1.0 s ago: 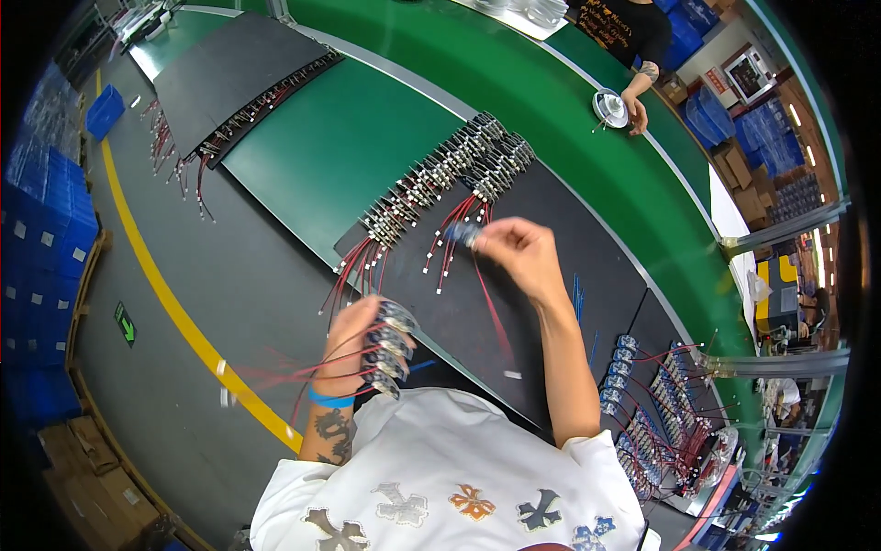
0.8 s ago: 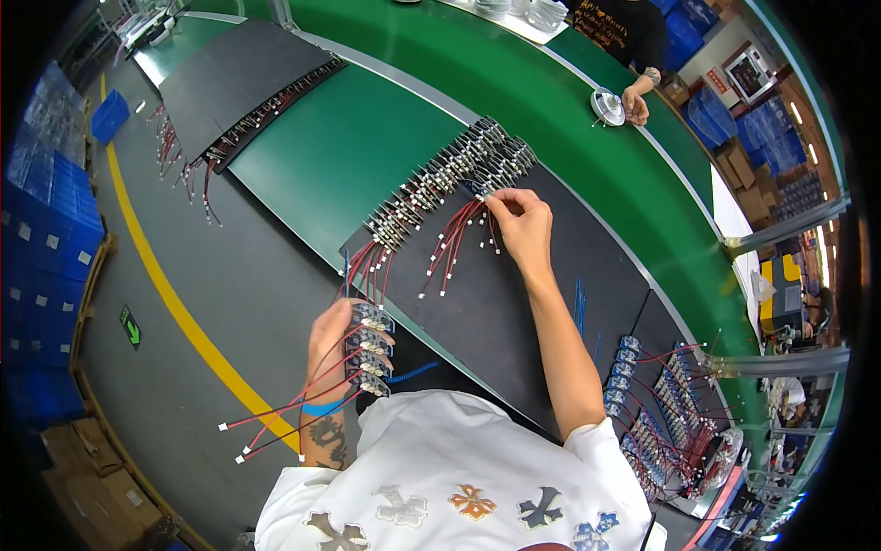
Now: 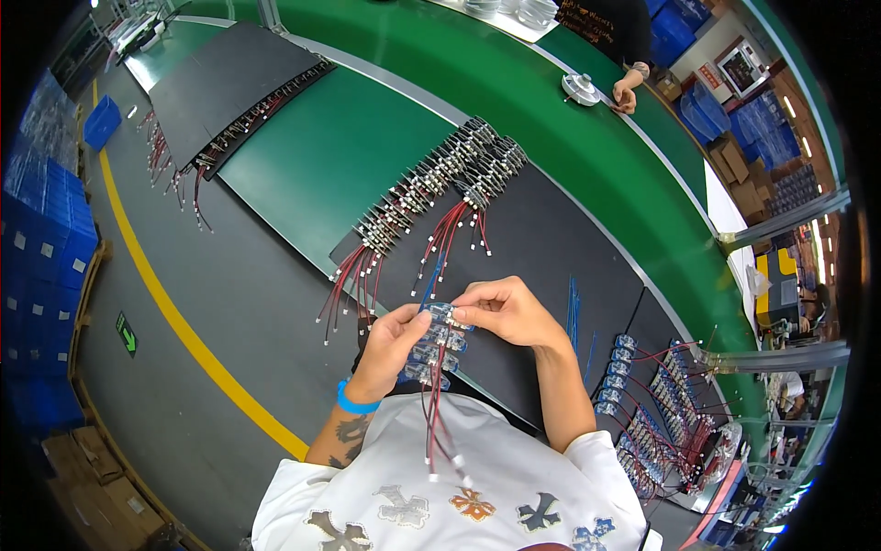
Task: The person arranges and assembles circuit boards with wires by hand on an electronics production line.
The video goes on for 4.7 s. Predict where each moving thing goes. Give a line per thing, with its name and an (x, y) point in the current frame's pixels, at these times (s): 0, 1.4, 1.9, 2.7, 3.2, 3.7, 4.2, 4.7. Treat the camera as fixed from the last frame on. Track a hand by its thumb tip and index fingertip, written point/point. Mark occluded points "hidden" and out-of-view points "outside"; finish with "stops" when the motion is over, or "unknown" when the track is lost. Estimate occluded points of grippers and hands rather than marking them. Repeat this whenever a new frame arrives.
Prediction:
small blue circuit board with red wires: (440, 337) (448, 311) (458, 198) hidden hidden hidden hidden hidden
small blue circuit board with red wires: (434, 358) (439, 334) (324, 326) (448, 337) (455, 210) hidden hidden hidden
small blue circuit board with red wires: (427, 376) (431, 353) (324, 346) (433, 374) (375, 346) (454, 354) (445, 341) (449, 228)
thin blue circuit panel edge strip: (432, 289) (437, 276) (292, 272) (442, 289) (334, 268) (429, 286) (394, 335) (329, 294)
left hand: (425, 311)/(440, 317) (412, 322)/(431, 325) (288, 313)/(318, 321) (411, 345)/(434, 367) (339, 333)/(369, 347) (439, 355)/(419, 366) (404, 369)/(399, 392) (368, 346)/(370, 382)
right hand: (456, 315)/(450, 312) (460, 303)/(456, 300) (469, 203)/(471, 200) (463, 334)/(452, 326) (455, 216)/(461, 205) (468, 358)/(462, 351) (461, 339)/(455, 338) (451, 230)/(460, 222)

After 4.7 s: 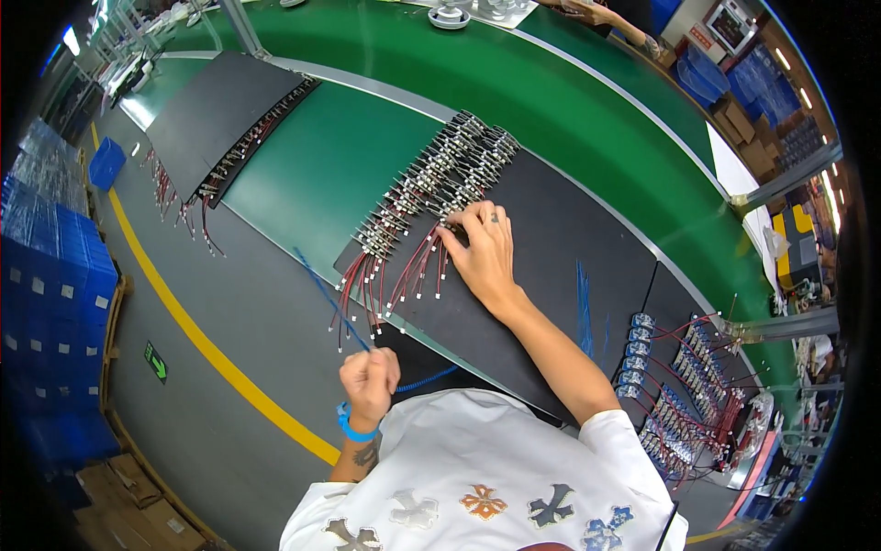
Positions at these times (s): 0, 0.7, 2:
thin blue circuit panel edge strip: (335, 302) (655, 445) hidden
left hand: (377, 348)/(383, 383) (459, 239)/(456, 196) (559, 400)/(564, 388)
right hand: (449, 226)/(457, 216) (621, 421)/(633, 409) (629, 396)/(624, 391)

